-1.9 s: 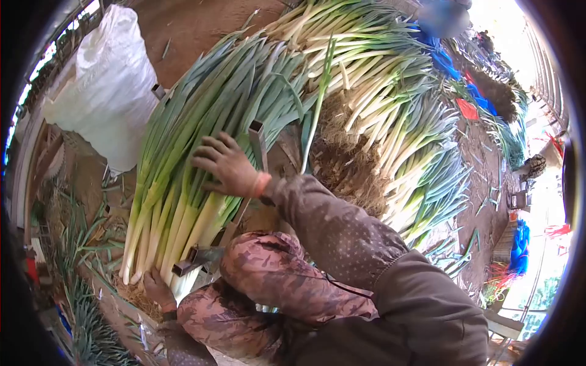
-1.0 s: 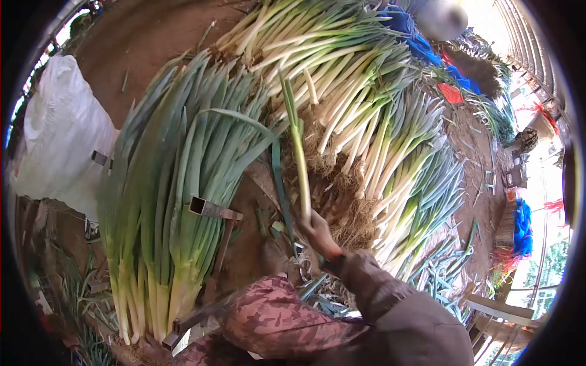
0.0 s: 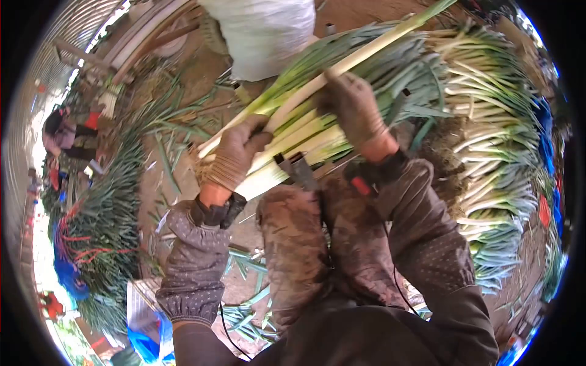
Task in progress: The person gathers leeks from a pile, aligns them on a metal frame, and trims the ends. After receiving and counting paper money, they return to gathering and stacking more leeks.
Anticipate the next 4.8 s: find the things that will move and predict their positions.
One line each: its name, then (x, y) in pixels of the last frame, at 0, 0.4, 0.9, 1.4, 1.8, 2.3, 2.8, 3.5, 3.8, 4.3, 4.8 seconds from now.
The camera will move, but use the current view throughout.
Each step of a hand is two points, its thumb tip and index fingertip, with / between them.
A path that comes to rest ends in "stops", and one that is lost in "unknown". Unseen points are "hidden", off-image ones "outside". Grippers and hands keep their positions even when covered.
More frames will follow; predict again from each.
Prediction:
single long leek: (331, 74) (300, 105) hidden hidden hidden hidden hidden hidden hidden hidden hidden
bunch of three leeks: hidden hidden hidden hidden hidden (487, 82) (484, 86) (477, 88) (478, 86) (489, 94) (506, 146)
left hand: (271, 139)/(269, 125) (233, 166)/(231, 161) (261, 175)/(240, 151) (261, 172)/(236, 147) unknown
right hand: (335, 70)/(324, 79) (316, 101)/(317, 90) (313, 136)/(309, 111) (447, 199)/(449, 198) (481, 137)/(485, 129) (469, 74)/(470, 62) (480, 83)/(479, 80) (464, 90)/(460, 86) (459, 81)/(456, 76) (484, 95)/(481, 88) (493, 161)/(494, 153)

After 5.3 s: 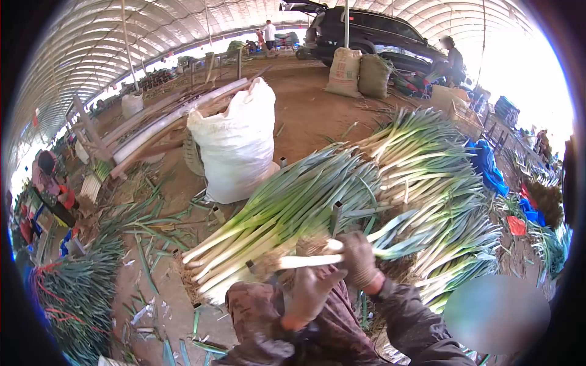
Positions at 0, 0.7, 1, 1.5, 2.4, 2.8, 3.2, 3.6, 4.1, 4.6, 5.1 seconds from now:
bunch of three leeks: (359, 252) (304, 276) (315, 276) (297, 276) (277, 283) (263, 252) (254, 236) (246, 242) (246, 241) (266, 227) (266, 227)
left hand: (333, 268)/(311, 247) (264, 273)/(264, 262) (267, 277)/(258, 261) (257, 281)/(254, 274) (211, 294)/(197, 280) (179, 264)/(187, 255) (189, 262)/(193, 261) (194, 271)/(195, 271) (214, 267)/(201, 257) (218, 268)/(211, 261) (220, 268)/(210, 261)
right hand: (338, 253)/(341, 238) (298, 293)/(301, 267) (303, 257)/(303, 242) (281, 276)/(288, 261) (295, 295)/(292, 265) (298, 236)/(286, 225) (253, 236)/(240, 220) (249, 240)/(238, 226) (251, 239)/(239, 229) (265, 227)/(267, 211) (288, 190)/(302, 173)

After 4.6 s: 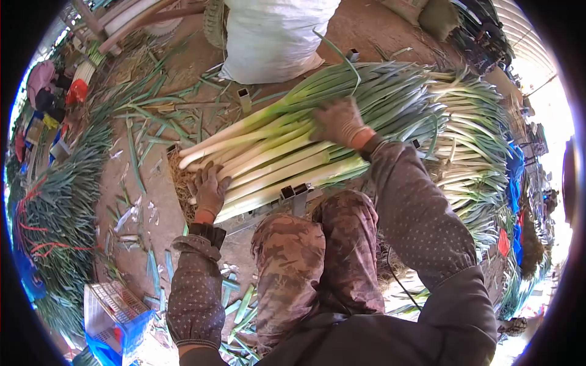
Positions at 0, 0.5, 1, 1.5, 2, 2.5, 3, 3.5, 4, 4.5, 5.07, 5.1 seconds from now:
bunch of three thick leeks: hidden hidden hidden hidden hidden (466, 197) (466, 187) (464, 193) (461, 195) (463, 197) (460, 243) (465, 241)
left hand: (229, 179)/(219, 166) (231, 180)/(219, 167) (202, 156)/(193, 143) (209, 172)/(200, 158) (207, 169)/(200, 154) unknown
right hand: (313, 136)/(319, 114) (357, 95)/(377, 81) (338, 127)/(348, 104) (338, 127)/(348, 102) (421, 203)/(421, 203) (452, 205)/(452, 201) (454, 186)/(455, 180) (456, 196)/(454, 188) (454, 195)/(455, 183) (452, 200)/(452, 193) (444, 242)/(453, 233) (451, 238)/(461, 229)

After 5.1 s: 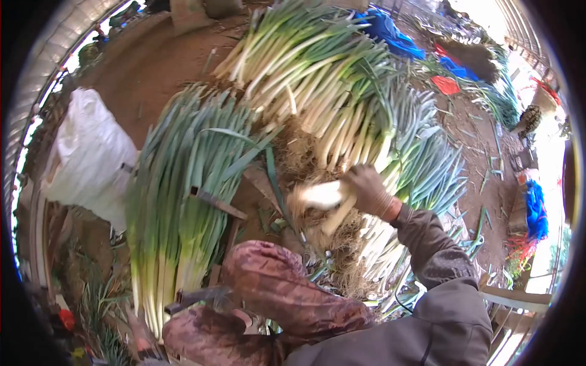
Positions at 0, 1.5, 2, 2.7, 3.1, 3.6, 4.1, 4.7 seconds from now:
bunch of three thick leeks: (357, 188) (252, 306) (241, 314) (211, 337) (205, 335) (239, 316) (249, 309) (242, 309)
right hand: (342, 198)/(342, 180) (269, 303)/(261, 285) (248, 312)/(243, 297) (219, 315)/(223, 287) (212, 329)/(211, 300) (303, 286)/(286, 258) (299, 255)/(277, 237) (320, 218)/(319, 206)

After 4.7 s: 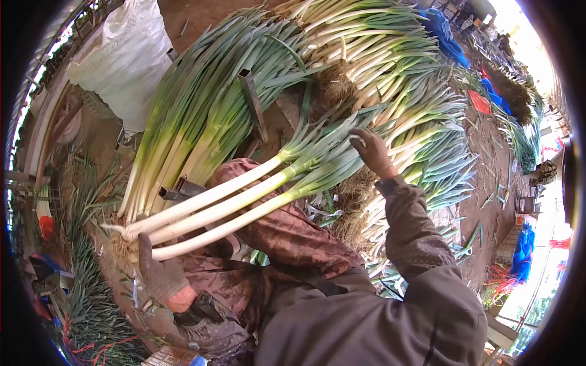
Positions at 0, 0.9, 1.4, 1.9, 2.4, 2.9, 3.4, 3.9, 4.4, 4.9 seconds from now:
bunch of three thick leeks: (261, 190) (246, 217) (199, 250) (172, 233) (151, 150) (146, 152) (158, 143) (165, 124) stops
left hand: (140, 239)/(141, 226) (124, 285)/(133, 268) (124, 292)/(118, 277) (103, 280)/(104, 261) (120, 214)/(124, 207) (116, 204)/(106, 201) (134, 201)/(126, 198) (134, 203)/(127, 198) (136, 201)/(125, 194) (140, 204)/(124, 192)
right hand: (351, 141)/(352, 131) (319, 148)/(315, 140) (243, 242)/(215, 201) (226, 199)/(176, 177) (149, 142)/(126, 145) (151, 143)/(134, 149) (162, 142)/(147, 125) (169, 104)/(174, 83) (173, 102)/(171, 82) (179, 111)/(173, 84)

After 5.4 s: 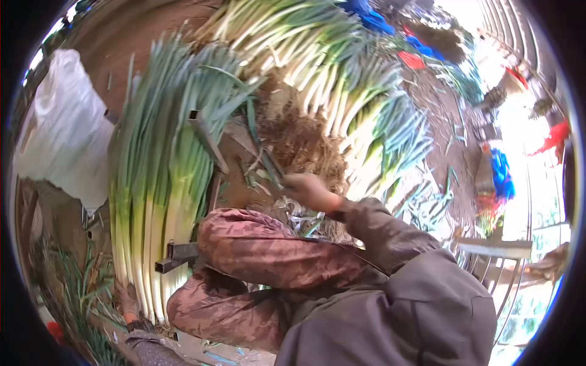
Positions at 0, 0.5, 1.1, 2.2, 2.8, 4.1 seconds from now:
small bunch of leeks: hidden (366, 136) (353, 110) (375, 146) (371, 149) (363, 138)
left hand: (128, 282)/(112, 275) (128, 283)/(107, 280) (160, 269)/(144, 267) (380, 219)/(358, 199) (365, 201)/(354, 196) (366, 206)/(352, 198)
right hand: (271, 193)/(273, 185) (372, 174)/(372, 175) (333, 126)/(352, 124) (365, 201)/(362, 197) (368, 195)/(361, 201) (364, 111)/(364, 110)

